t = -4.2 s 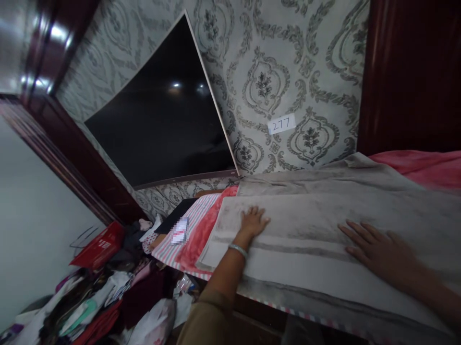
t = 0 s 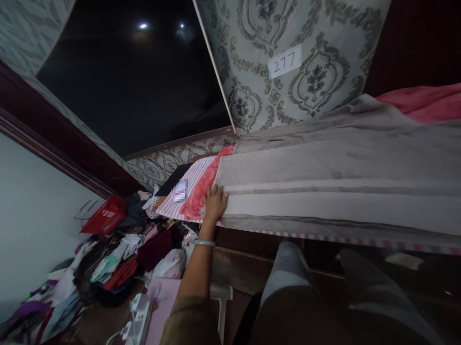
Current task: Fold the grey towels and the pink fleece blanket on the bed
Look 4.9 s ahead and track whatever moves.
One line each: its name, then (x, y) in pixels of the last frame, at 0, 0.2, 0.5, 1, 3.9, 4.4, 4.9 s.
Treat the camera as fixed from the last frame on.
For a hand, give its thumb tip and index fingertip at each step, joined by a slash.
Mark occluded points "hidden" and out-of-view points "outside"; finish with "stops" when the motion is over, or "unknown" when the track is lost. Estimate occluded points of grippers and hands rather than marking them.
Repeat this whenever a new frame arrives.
grey towel: (331, 184) (331, 184) (331, 184) (331, 184) (297, 184) (327, 177) (379, 168)
left hand: (227, 194)/(224, 187) (272, 211)/(270, 195) (305, 220)/(307, 205) (303, 213)/(310, 210) (211, 201)/(208, 203) (210, 184)/(207, 190) (311, 188)/(318, 183)

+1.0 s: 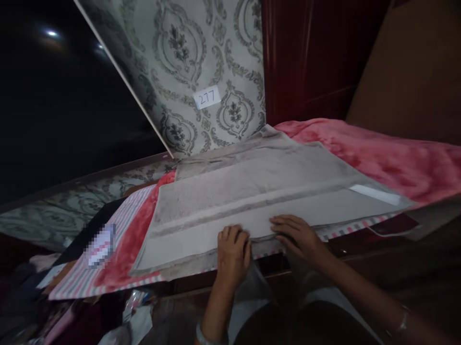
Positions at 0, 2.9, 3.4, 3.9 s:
grey towel: (259, 198) (238, 206) (256, 199) (284, 189)
left hand: (245, 239)/(250, 235) (149, 253)/(146, 256) (139, 236)/(137, 243) (246, 213)/(250, 207)

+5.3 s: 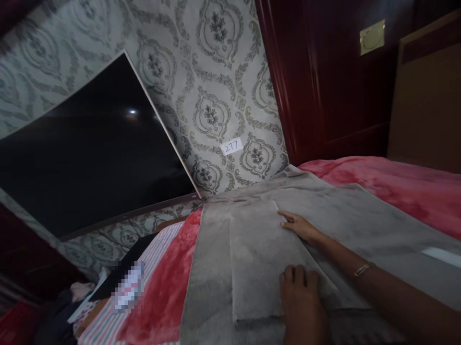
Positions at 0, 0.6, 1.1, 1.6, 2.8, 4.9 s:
grey towel: (324, 249) (326, 245) (322, 247) (314, 243) (313, 248) hidden
left hand: (311, 290)/(315, 280) (324, 299)/(324, 285) (326, 319)/(324, 288) (288, 274)/(297, 265) (265, 224)/(257, 214) (307, 250)/(298, 230)

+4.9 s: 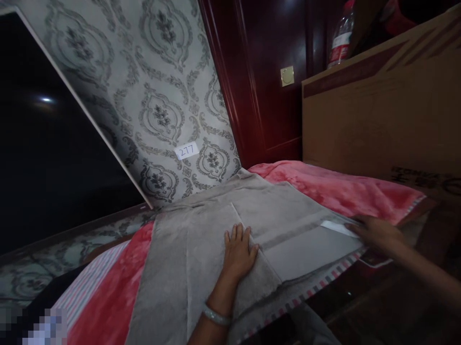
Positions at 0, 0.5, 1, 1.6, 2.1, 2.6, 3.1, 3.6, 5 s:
grey towel: hidden (262, 241) (248, 244) (239, 243) (239, 248) (239, 248) (241, 248) (239, 245) (235, 248)
left hand: (256, 245)/(249, 229) (250, 241)/(249, 229) (209, 229)/(214, 219) unknown

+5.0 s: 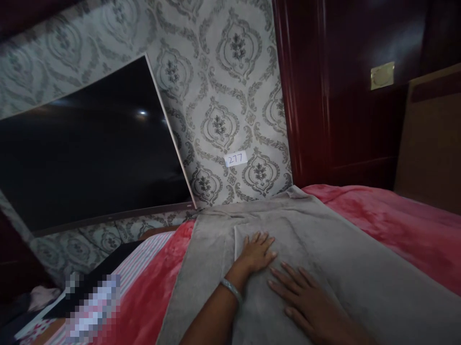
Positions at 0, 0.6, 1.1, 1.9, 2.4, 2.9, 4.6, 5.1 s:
grey towel: (277, 268) (277, 268) (277, 268) (277, 268) (277, 268) (277, 268) (279, 291) (282, 297)
left hand: (277, 254)/(275, 239) (268, 246)/(257, 233) (265, 247)/(256, 234) outside/(266, 323) (210, 339)/(235, 313) outside/(244, 323) (232, 239)/(239, 237) (240, 257)/(228, 236)
right hand: (280, 308)/(266, 282) (270, 238)/(266, 226) (271, 255)/(267, 242) outside/(303, 321) outside/(338, 315) outside/(335, 316) (306, 238)/(306, 244) (298, 257)/(293, 236)

